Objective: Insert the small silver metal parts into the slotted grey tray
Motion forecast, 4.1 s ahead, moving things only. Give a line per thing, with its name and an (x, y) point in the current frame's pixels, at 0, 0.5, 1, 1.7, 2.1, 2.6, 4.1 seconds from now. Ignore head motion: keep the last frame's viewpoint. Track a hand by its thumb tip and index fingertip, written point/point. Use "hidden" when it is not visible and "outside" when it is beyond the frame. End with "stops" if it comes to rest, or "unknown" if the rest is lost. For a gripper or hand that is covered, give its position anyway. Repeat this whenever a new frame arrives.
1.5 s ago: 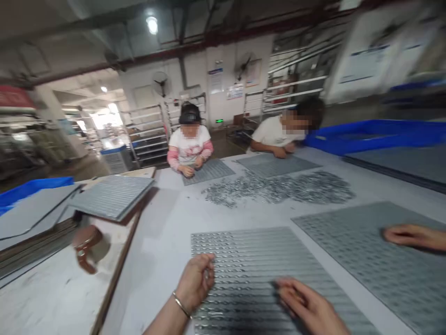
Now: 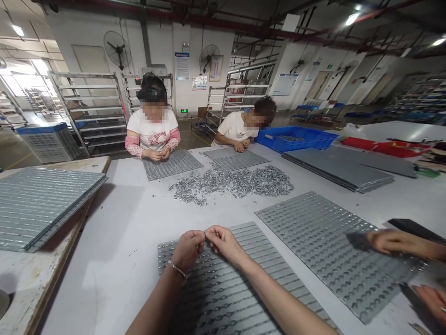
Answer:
left hand: (207, 236)/(203, 239) (195, 228)/(192, 230) (197, 226)/(193, 228) (209, 234)/(205, 242) (199, 230)/(195, 232) (211, 236)/(208, 236) (201, 228)/(200, 234)
right hand: (205, 232)/(207, 238) (212, 233)/(214, 236) (210, 240)/(211, 243) (209, 236)/(211, 241) (215, 244)/(215, 249) (214, 235)/(213, 239) (217, 247)/(218, 251)

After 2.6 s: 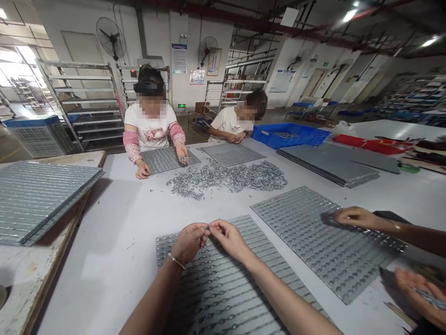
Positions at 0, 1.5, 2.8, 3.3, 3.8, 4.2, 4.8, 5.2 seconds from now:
handful of small silver metal parts: (202, 235) (193, 236) (200, 235) hidden hidden hidden hidden hidden
left hand: (208, 229)/(205, 228) (199, 221)/(198, 227) (203, 226)/(199, 228) (206, 230)/(203, 232) (196, 219)/(203, 225) (199, 218)/(210, 222) (196, 220)/(198, 220) (193, 220)/(192, 220)
right hand: (210, 228)/(210, 232) (214, 239)/(215, 243) (214, 239)/(215, 239) (214, 243)/(217, 250) (216, 243)/(216, 243) (210, 243)/(207, 246) (227, 246)/(223, 244) (222, 253)/(221, 258)

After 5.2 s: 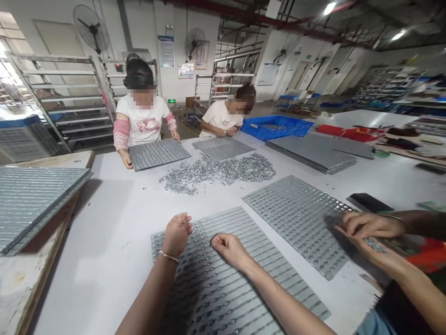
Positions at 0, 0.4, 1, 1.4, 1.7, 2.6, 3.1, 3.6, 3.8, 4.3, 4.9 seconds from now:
handful of small silver metal parts: hidden hidden hidden hidden hidden (188, 197) (177, 223) (194, 231) (201, 235) (192, 230) (194, 232)
left hand: (186, 215)/(186, 215) (190, 216)/(188, 217) (158, 210)/(155, 210) (160, 211)/(158, 211) (164, 211)/(161, 211) (166, 215)/(169, 211) (174, 214)/(175, 212) unknown
right hand: (216, 244)/(215, 249) (214, 244)/(212, 247) (207, 200)/(209, 199) (178, 192)/(180, 189) (188, 180)/(187, 181) (186, 186)/(184, 187) (173, 200)/(172, 204) (202, 224)/(200, 228) (208, 224)/(207, 228) (217, 249)/(218, 245) (216, 253)/(213, 249)

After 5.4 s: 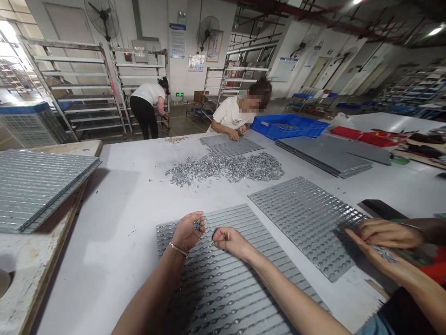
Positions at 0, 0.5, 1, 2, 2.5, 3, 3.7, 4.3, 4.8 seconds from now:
handful of small silver metal parts: (197, 224) (197, 226) (206, 236) (200, 226) (205, 231) (208, 232) (203, 231) (205, 232) (207, 234)
left hand: (201, 216)/(201, 212) (203, 217)/(201, 214) (217, 230)/(213, 228) (209, 216)/(205, 216) (215, 222)/(210, 222) (216, 225)/(213, 224) (214, 217)/(210, 221) (216, 219)/(210, 223) (220, 226)/(215, 226)
right hand: (217, 245)/(215, 243) (219, 245)/(217, 244) (218, 228)/(218, 233) (220, 250)/(221, 253) (219, 242)/(221, 244) (221, 238)/(224, 245) (222, 245)/(227, 251) (220, 252)/(220, 257) (224, 237)/(227, 245)

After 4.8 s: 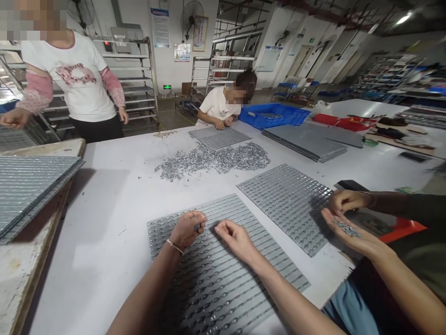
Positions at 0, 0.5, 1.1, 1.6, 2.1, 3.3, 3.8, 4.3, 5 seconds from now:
handful of small silver metal parts: (197, 227) (202, 235) (197, 226) (204, 237) hidden (192, 291) (210, 304) (194, 289) (209, 302)
left hand: (209, 218)/(204, 219) (215, 224)/(209, 224) (207, 214)/(204, 218) (208, 213)/(214, 227) unknown
right hand: (213, 228)/(217, 235) (216, 228)/(220, 236) (218, 245)/(217, 249) (224, 234)/(221, 238) (239, 293)/(234, 303) (216, 249)/(220, 254) (220, 278)/(221, 285) (220, 257)/(221, 261) (220, 282)/(221, 285)

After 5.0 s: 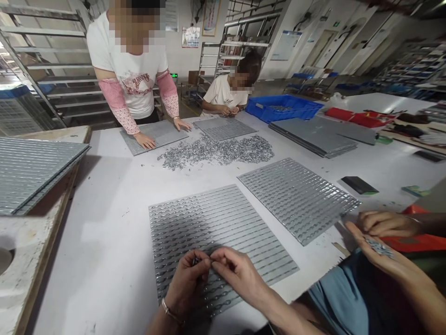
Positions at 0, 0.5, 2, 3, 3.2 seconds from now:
handful of small silver metal parts: (202, 275) (196, 269) (193, 266) (201, 271) (203, 273)
left hand: (209, 258)/(203, 263) (202, 250)/(204, 257) (197, 248)/(199, 252) (210, 269)/(208, 258) (211, 278)/(207, 257)
right hand: (213, 260)/(214, 263) (220, 244)/(223, 253) (221, 249)/(223, 251) (213, 261)/(205, 266) (212, 268)/(206, 270)

